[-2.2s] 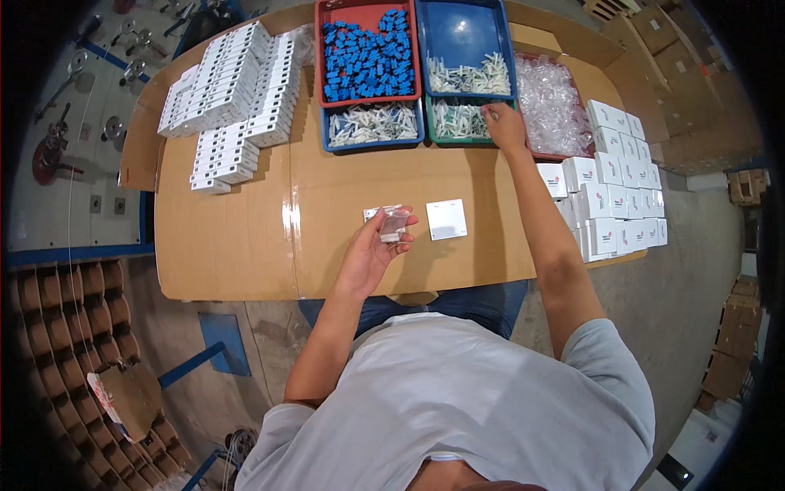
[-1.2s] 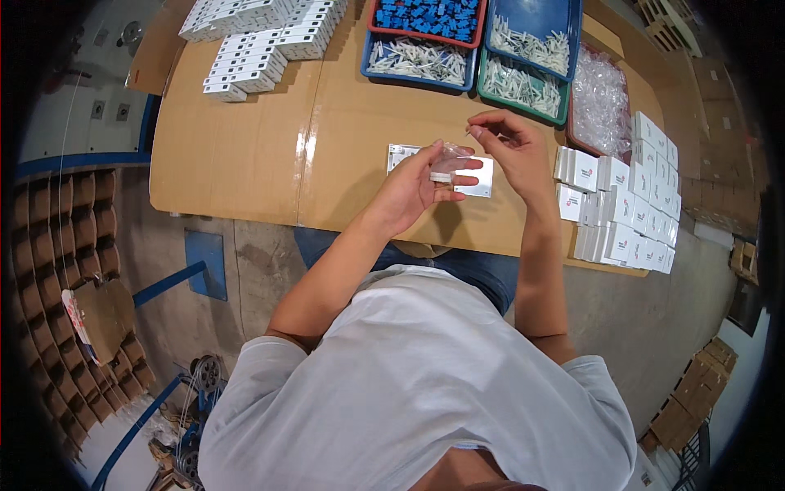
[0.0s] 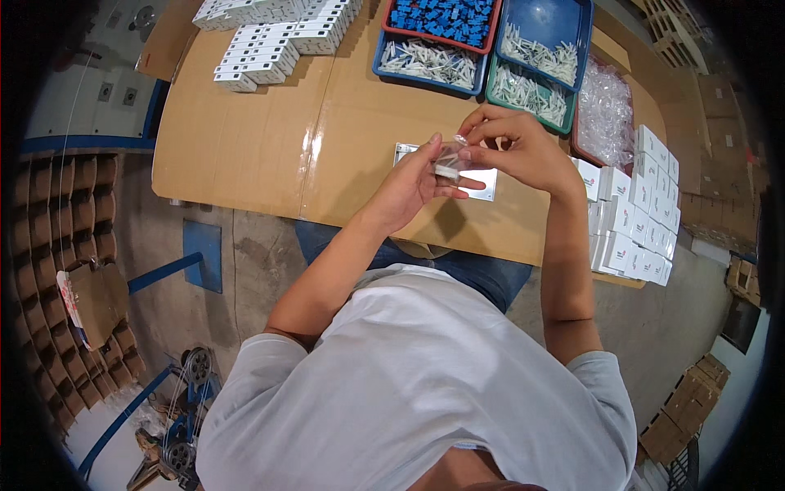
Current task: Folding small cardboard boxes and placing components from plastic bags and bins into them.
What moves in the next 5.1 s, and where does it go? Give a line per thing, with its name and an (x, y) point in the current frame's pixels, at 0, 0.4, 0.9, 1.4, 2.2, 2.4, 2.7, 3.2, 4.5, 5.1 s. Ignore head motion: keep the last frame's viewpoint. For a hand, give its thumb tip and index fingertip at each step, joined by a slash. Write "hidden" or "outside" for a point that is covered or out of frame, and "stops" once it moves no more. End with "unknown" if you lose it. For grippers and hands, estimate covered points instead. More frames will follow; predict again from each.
small clear zip bag: (450, 161) (456, 146) (445, 136) (447, 133) (452, 165) (452, 163) (441, 162) (428, 175) (455, 151) (453, 175)
small white plastic component: hidden hidden hidden hidden hidden hidden hidden hidden (510, 128) (467, 162)
left hand: (434, 134)/(472, 151) (449, 145)/(463, 139) (442, 144)/(447, 139) (462, 164)/(445, 121) (447, 146)/(471, 153) (443, 141)/(471, 154) (436, 143)/(464, 156) (424, 157)/(449, 168) (439, 127)/(477, 141) (438, 148)/(477, 160)
right hand: (468, 154)/(467, 148) (477, 140)/(484, 140) (467, 143)/(474, 142) (464, 134)/(470, 135) (456, 130)/(466, 147) (457, 132)/(466, 148) (474, 111)/(472, 111) (537, 66)/(541, 70) (533, 131)/(531, 121) (480, 157)/(480, 149)

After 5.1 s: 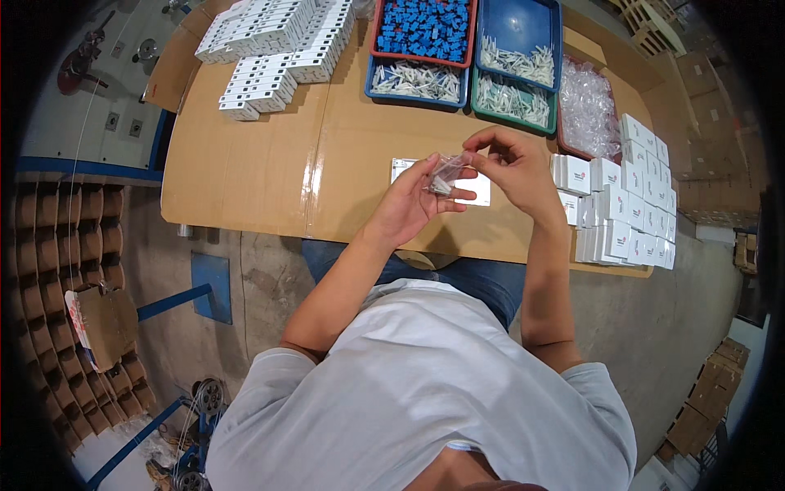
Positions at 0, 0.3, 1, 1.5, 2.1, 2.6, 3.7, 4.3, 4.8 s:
small clear zip bag: (445, 176) (439, 185) (432, 214) (443, 144) (438, 142) (439, 155) (451, 162) stops
small white plastic component: (456, 162) (442, 176) hidden hidden hidden hidden hidden hidden hidden
left hand: (429, 152)/(466, 161) (424, 160)/(460, 169) (422, 199)/(447, 201) (437, 140)/(447, 132) (425, 141)/(435, 131) (424, 149)/(432, 140) (438, 152)/(442, 139) stops
right hand: (468, 156)/(467, 149) (456, 173)/(458, 165) (447, 215)/(448, 204) (476, 141)/(476, 110) (471, 145)/(470, 136) (466, 156)/(465, 142) (469, 153)/(467, 142) (464, 151)/(469, 147) (460, 154)/(460, 144)

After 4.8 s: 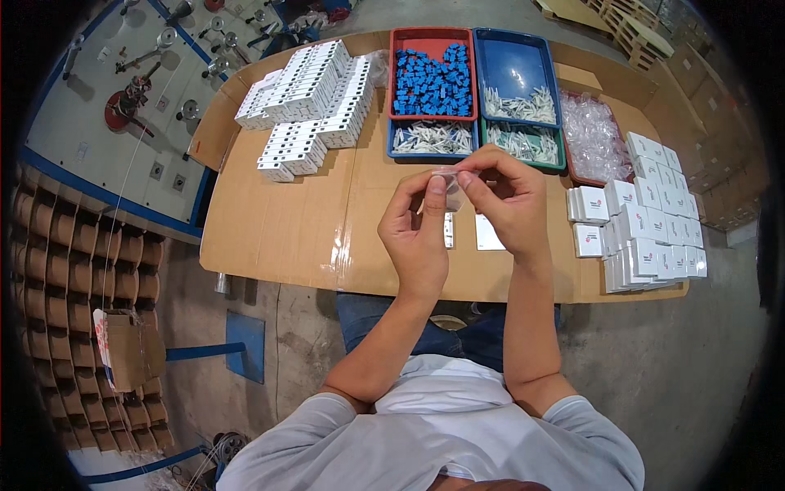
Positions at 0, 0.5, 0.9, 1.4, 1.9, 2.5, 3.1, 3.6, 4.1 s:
left hand: (436, 182)/(442, 172) (434, 181)/(436, 172) (430, 184)/(430, 179) stops

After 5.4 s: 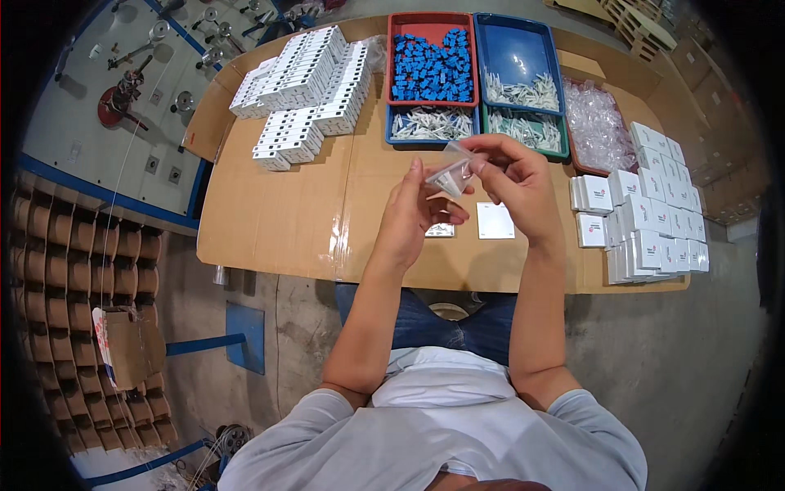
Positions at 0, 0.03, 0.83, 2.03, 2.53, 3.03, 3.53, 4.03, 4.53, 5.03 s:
small clear zip bag: (453, 171) (453, 169) (443, 193) (438, 216) (438, 225) (439, 228) (439, 227) (447, 227) stops
white square socket base: (440, 226) (440, 226) (440, 226) (425, 211) (429, 215) (435, 219) (435, 220) (445, 221) stops
left hand: (416, 159)/(450, 163) (418, 161)/(454, 169) (427, 199)/(428, 179) (425, 219)/(423, 213) (431, 226)/(426, 218) (437, 235)/(431, 223) (441, 242)/(436, 224) (449, 244)/(442, 224) stops
right hand: (475, 164)/(467, 157) (476, 163)/(466, 157) (454, 201)/(450, 188) (449, 221)/(447, 213) (450, 225)/(452, 223) (454, 227)/(459, 227) (448, 226)/(448, 223) (457, 226)/(458, 222) (459, 225)/(458, 218) (464, 221)/(473, 203)

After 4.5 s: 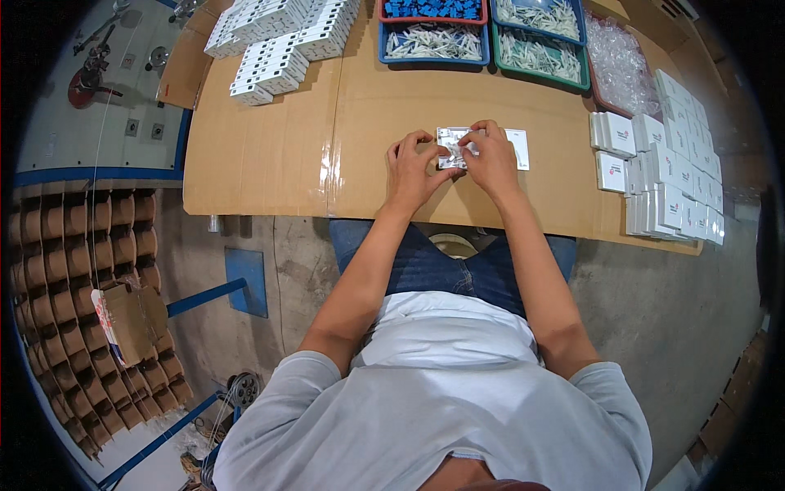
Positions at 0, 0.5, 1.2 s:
right hand: (465, 152)/(465, 144) (470, 148)/(481, 128) (471, 143)/(476, 129)

